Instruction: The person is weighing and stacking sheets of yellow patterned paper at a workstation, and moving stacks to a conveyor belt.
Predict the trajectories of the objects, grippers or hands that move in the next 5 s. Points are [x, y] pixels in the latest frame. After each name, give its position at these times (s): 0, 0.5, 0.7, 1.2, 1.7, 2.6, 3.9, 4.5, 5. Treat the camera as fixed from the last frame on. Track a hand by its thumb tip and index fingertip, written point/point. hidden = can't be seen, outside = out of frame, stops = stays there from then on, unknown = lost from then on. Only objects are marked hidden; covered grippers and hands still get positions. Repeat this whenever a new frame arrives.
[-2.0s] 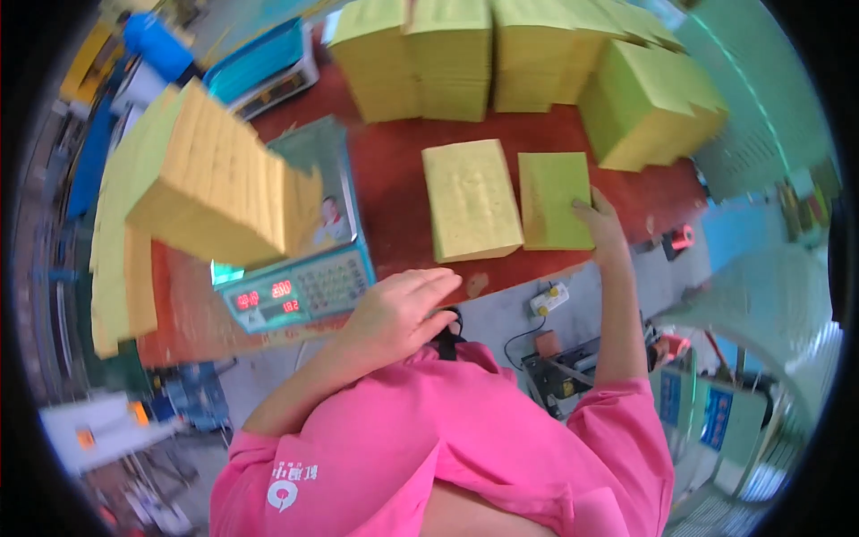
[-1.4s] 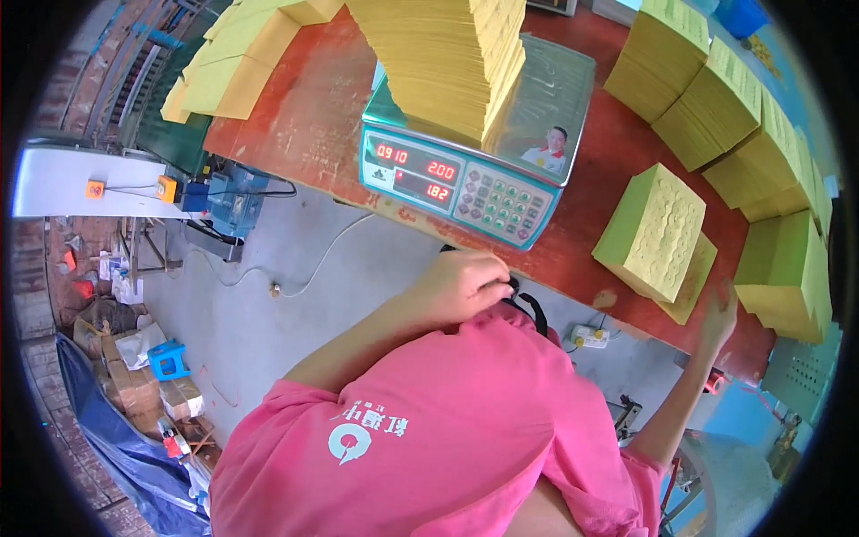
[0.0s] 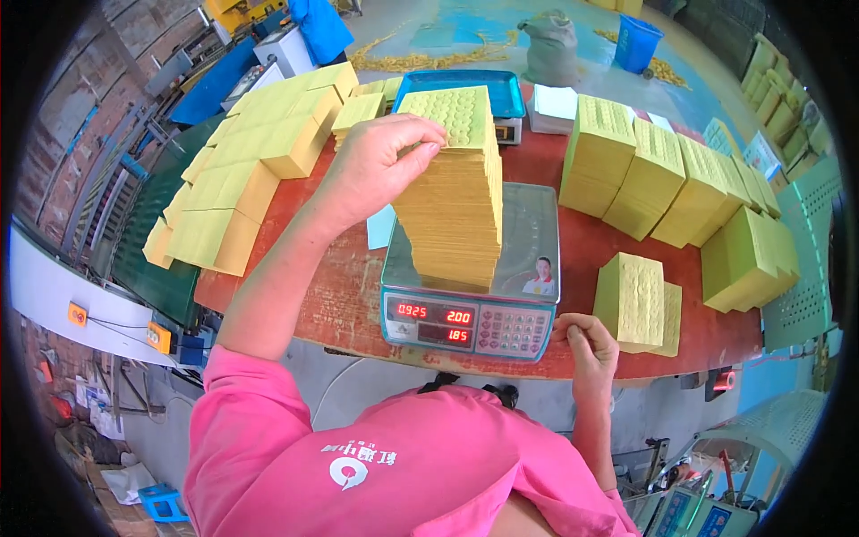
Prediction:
thin bunch of yellow patterned sheets: hidden [451, 112] [479, 202] [494, 259] [673, 308] [664, 315] [670, 311] stops
left hand: [431, 151]/[438, 144] [411, 147]/[421, 139] [453, 257]/[460, 246] [435, 299]/[426, 272] [543, 338]/[547, 315] [494, 330]/[497, 318] [656, 363]/[662, 354] [652, 346]/[656, 338] [658, 339]/[656, 337]
right hand: [574, 329]/[563, 321] [563, 315]/[550, 308] [571, 286]/[533, 265] [525, 297]/[524, 253] [688, 339]/[692, 326] [672, 324]/[675, 310] [646, 401]/[646, 392] [658, 400]/[657, 391] [661, 394]/[660, 385]

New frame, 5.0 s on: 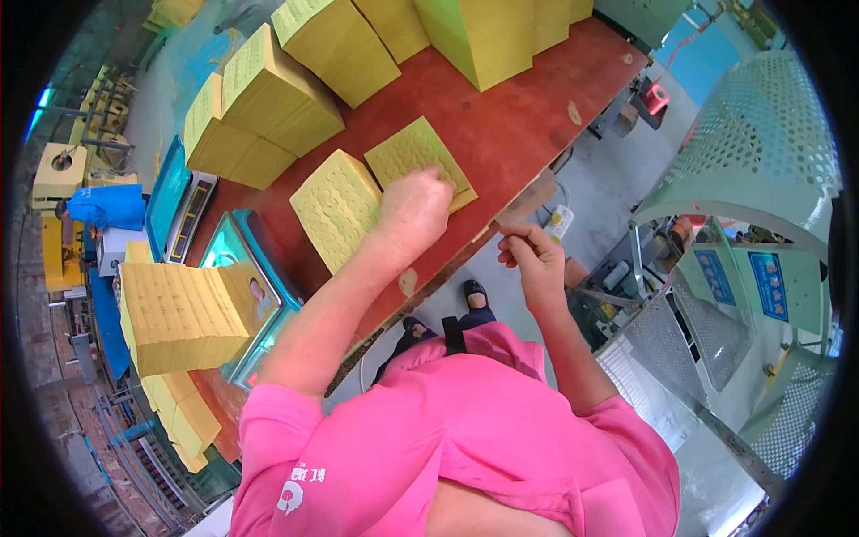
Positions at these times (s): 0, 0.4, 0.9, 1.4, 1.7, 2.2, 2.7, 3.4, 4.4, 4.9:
thin bunch of yellow patterned sheets: hidden [482, 214] [399, 233] [107, 318] [131, 306] [136, 312] [136, 308] hidden hidden hidden
left hand: [440, 199]/[438, 198] [493, 272]/[491, 259] [340, 294]/[353, 283] [106, 340]/[117, 348] [127, 324]/[137, 334] [128, 330]/[137, 337] [132, 327]/[141, 333] [212, 361]/[221, 365] [373, 176]/[365, 158] [377, 206]/[367, 211]
right hand: [514, 239]/[503, 231] [530, 214]/[512, 212] [460, 248]/[442, 225] [107, 301]/[104, 280] [128, 295]/[118, 259] [137, 293]/[127, 271] [136, 290]/[132, 274] [485, 198]/[487, 170] [471, 182]/[469, 171] [472, 184]/[472, 174]

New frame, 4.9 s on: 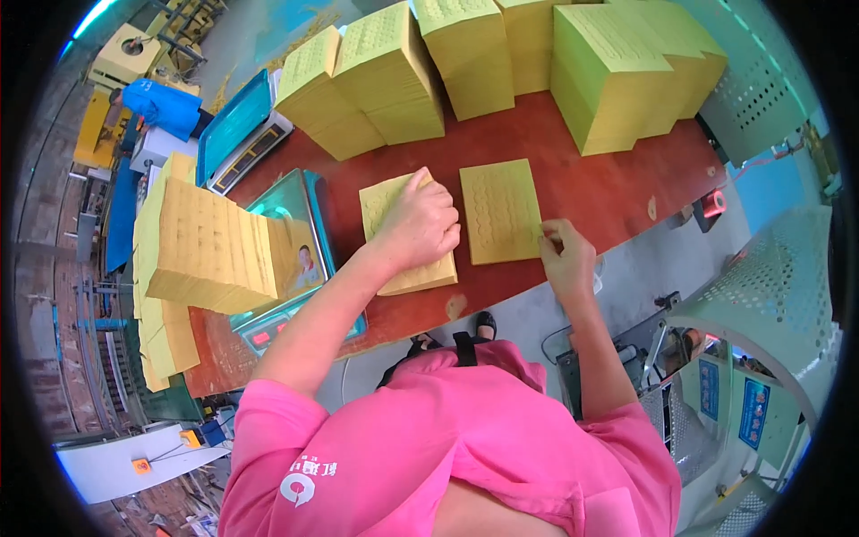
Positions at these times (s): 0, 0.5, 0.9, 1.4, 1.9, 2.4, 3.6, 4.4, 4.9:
tall stack of yellow paper: [208, 248] [208, 248] [208, 248] [208, 248] [213, 247] [202, 276] [218, 350] [197, 338] [214, 335]
left hand: [455, 227]/[442, 227] [488, 252]/[478, 247] [463, 351]/[459, 344] [234, 401]/[256, 404] [138, 253]/[166, 236] [163, 258]/[190, 249] [215, 380]/[209, 365] [184, 360]/[194, 352] [199, 363]/[200, 350]
right hand: [544, 238]/[547, 229] [531, 190]/[538, 168] [525, 196]/[527, 170] [390, 229]/[373, 196] [235, 182]/[244, 188] [300, 291]/[299, 282] [219, 344]/[230, 335] [198, 326]/[203, 312] [227, 322]/[228, 307]

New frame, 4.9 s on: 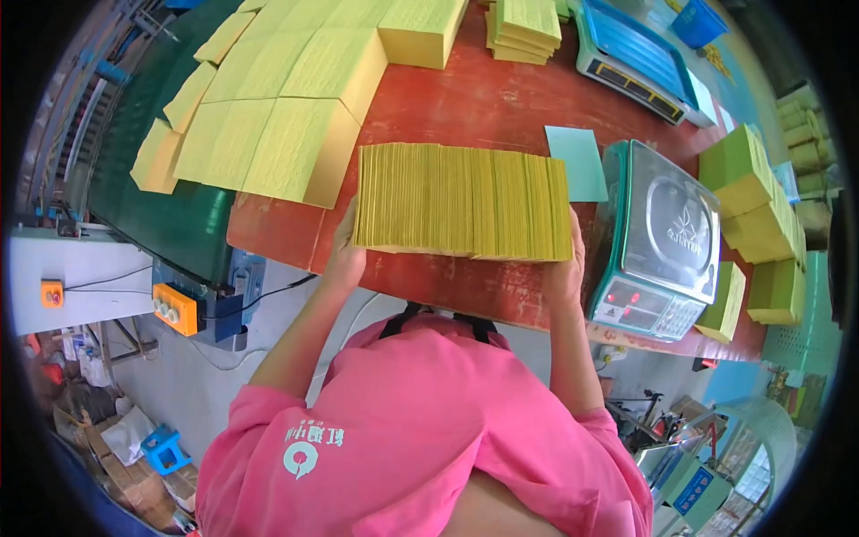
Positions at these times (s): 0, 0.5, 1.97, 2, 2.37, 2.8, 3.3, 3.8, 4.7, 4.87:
tall stack of yellow paper: [463, 201] [472, 195] [469, 273] [470, 272] [475, 255] [473, 241] [527, 195] [598, 298] [780, 304] [774, 286]
left hand: [369, 216]/[372, 191] [396, 206]/[396, 182] [382, 250]/[393, 235] [385, 254]/[395, 238] [402, 253]/[402, 231] [387, 233]/[394, 222] [442, 174]/[445, 110] [573, 226]/[559, 206] [793, 295]/[784, 289] [786, 274]/[775, 269]
right hand: [563, 225]/[553, 199] [547, 230]/[540, 207] [581, 271]/[565, 262] [575, 271]/[556, 263] [580, 254]/[549, 243] [583, 244]/[556, 235] [583, 229]/[540, 215] [618, 313]/[591, 288] [758, 319]/[753, 305] [754, 301]/[748, 288]

